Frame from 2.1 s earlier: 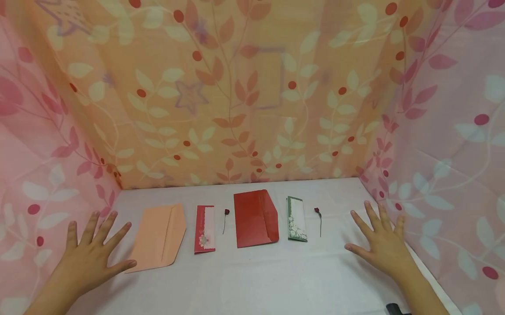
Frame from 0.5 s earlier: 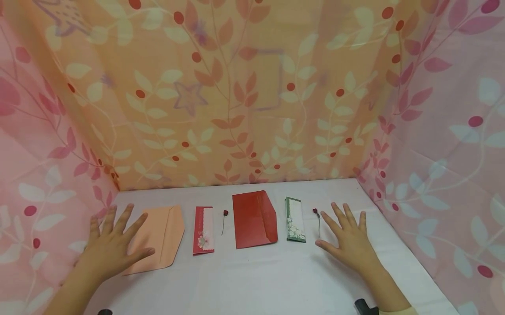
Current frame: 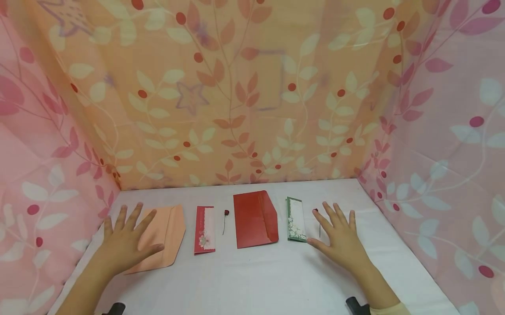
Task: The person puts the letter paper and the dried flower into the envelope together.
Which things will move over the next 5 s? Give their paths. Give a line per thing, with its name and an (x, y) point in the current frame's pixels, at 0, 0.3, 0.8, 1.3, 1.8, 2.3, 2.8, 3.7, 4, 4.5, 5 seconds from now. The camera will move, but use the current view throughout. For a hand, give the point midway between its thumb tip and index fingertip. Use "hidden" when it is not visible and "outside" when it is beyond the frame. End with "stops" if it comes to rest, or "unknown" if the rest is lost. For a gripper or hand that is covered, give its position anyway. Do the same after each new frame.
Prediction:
left hand: (156, 229) (158, 228) (162, 227) (163, 228) (161, 230) (161, 233) (161, 234) (162, 238) stops
right hand: (311, 227) (304, 226) (286, 225) (266, 226) (246, 227) (229, 228) (219, 227) (209, 232) (208, 236) stops

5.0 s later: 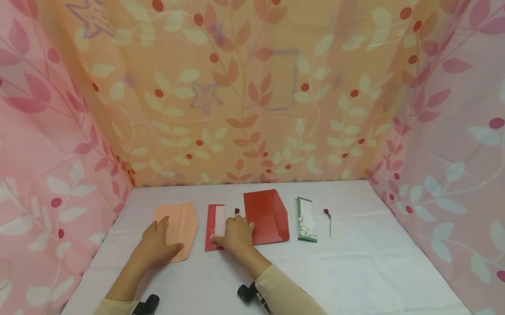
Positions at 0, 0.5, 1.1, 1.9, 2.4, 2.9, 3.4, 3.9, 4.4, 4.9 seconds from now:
pink floral folded letter paper: (216, 227) (216, 225) (217, 225) (213, 227) (213, 228) (210, 222) (202, 221) (196, 220) (193, 222) (190, 226)
right hand: (218, 236) (221, 234) (222, 236) (218, 232) (218, 233) (214, 227) (206, 225) (198, 219) (194, 222) (192, 227)

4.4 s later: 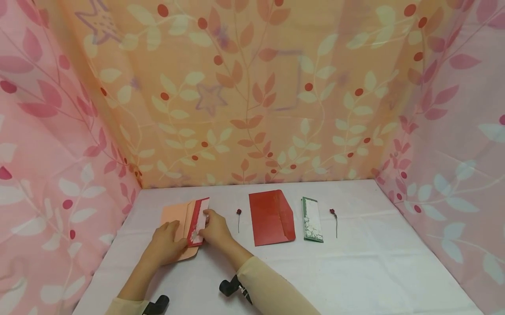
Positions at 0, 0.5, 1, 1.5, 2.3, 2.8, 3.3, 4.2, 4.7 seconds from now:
pink floral folded letter paper: (199, 222) (197, 226) (199, 226) (200, 227) (197, 227) (197, 227) (196, 228) (193, 231) (192, 232)

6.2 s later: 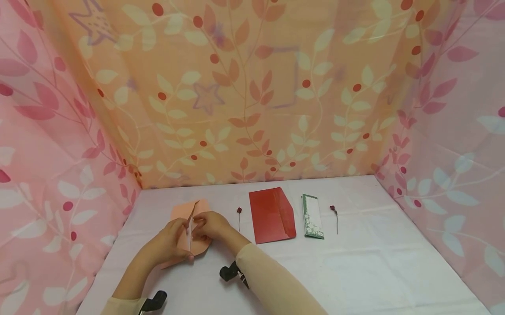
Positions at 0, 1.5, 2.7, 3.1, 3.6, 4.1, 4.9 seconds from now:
dried red rose: (239, 218) hidden (239, 217) (240, 217) (239, 216) (234, 213) (216, 212)
right hand: (191, 227) (223, 219) (237, 226) (241, 224) (242, 222) (235, 219) (214, 220)

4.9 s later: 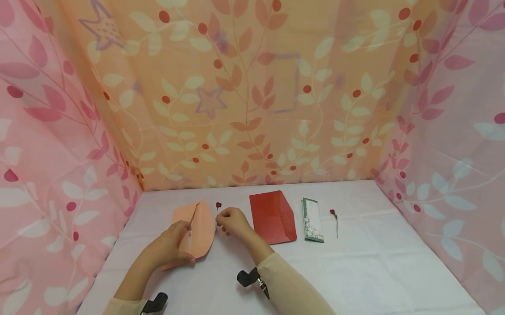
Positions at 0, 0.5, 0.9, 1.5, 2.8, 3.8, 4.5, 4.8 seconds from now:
dried red rose: (217, 214) (206, 215) (198, 220) (195, 223) hidden hidden hidden hidden
right hand: (215, 221) (201, 225) (192, 229) (189, 235) (185, 234) (186, 235) (192, 231) (194, 230)

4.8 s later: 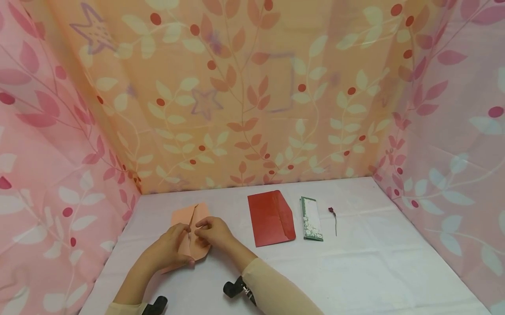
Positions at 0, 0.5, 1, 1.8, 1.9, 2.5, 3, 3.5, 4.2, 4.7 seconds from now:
left hand: (189, 247) (192, 249) (197, 249) (202, 246) (202, 244) (218, 237) (240, 236) (260, 231) (274, 228) (277, 220)
right hand: (192, 232) (197, 233) (203, 232) (216, 234) (218, 234) (236, 234) (250, 235) (271, 230) (289, 225) (290, 227)

